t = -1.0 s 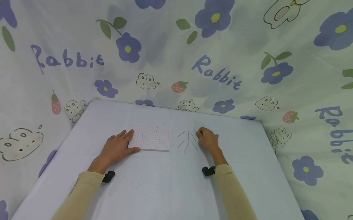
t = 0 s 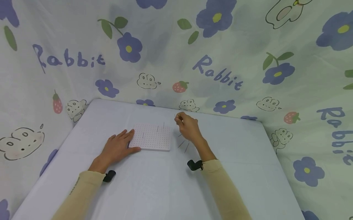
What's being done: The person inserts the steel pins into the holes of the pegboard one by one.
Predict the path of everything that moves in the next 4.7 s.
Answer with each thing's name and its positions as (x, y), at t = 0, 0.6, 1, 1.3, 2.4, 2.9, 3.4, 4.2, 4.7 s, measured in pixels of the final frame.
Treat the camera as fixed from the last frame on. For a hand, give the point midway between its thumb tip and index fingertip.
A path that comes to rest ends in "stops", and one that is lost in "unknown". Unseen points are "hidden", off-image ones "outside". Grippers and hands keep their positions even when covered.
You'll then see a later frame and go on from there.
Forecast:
thin steel pin: (176, 118) (155, 127) (150, 130) (148, 132) stops
right hand: (169, 119) (148, 125) (143, 128) (142, 130) (141, 134) (141, 134) (143, 131) (161, 122) (183, 123)

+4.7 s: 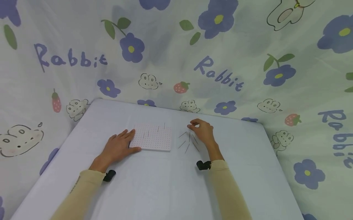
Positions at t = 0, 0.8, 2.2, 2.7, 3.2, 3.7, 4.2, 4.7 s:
thin steel pin: (194, 137) (194, 137) (194, 137) (193, 136) (193, 129) (185, 124) (174, 123) (170, 125)
right hand: (183, 124) (188, 136) (190, 137) (190, 138) (188, 131) (179, 123) (168, 120) (165, 124)

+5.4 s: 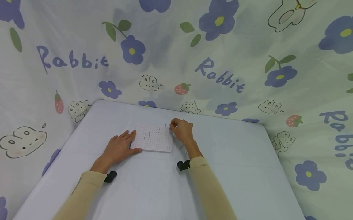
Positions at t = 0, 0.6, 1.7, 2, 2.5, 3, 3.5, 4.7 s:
thin steel pin: (190, 138) (190, 138) (190, 138) (190, 138) (190, 137) (190, 137) (189, 137) (169, 131)
right hand: (165, 125) (164, 126) (186, 133) (184, 138) (186, 137) (187, 137) (187, 138) (164, 128)

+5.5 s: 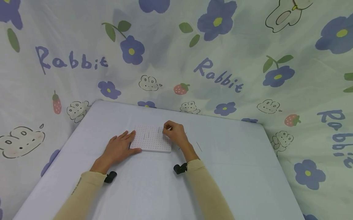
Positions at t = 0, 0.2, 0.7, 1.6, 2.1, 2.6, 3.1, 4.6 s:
right hand: (158, 130) (157, 131) (157, 131) (184, 135) (192, 144) stops

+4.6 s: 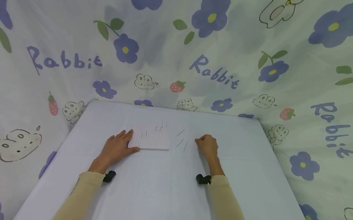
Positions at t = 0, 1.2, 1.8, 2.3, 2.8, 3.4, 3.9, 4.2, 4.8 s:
thin steel pin: (196, 141) (201, 143) (199, 144) (191, 142) (169, 129) (163, 129) stops
right hand: (192, 142) (197, 146) (196, 146) (188, 141) (165, 127) (157, 128) (156, 129) (156, 130) (167, 125)

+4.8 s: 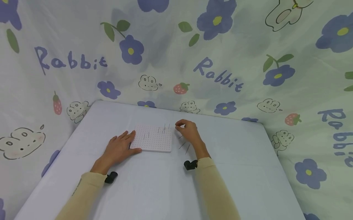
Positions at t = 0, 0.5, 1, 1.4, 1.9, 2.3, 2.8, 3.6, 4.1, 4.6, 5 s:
thin steel pin: (180, 136) (180, 136) (180, 136) (182, 136) (182, 136) (182, 136) (183, 135) (173, 120) (168, 125) (165, 129) (165, 132)
right hand: (169, 127) (177, 131) (176, 135) (177, 136) (178, 138) (178, 138) (178, 137) (167, 123) (162, 125) (159, 128) (158, 132)

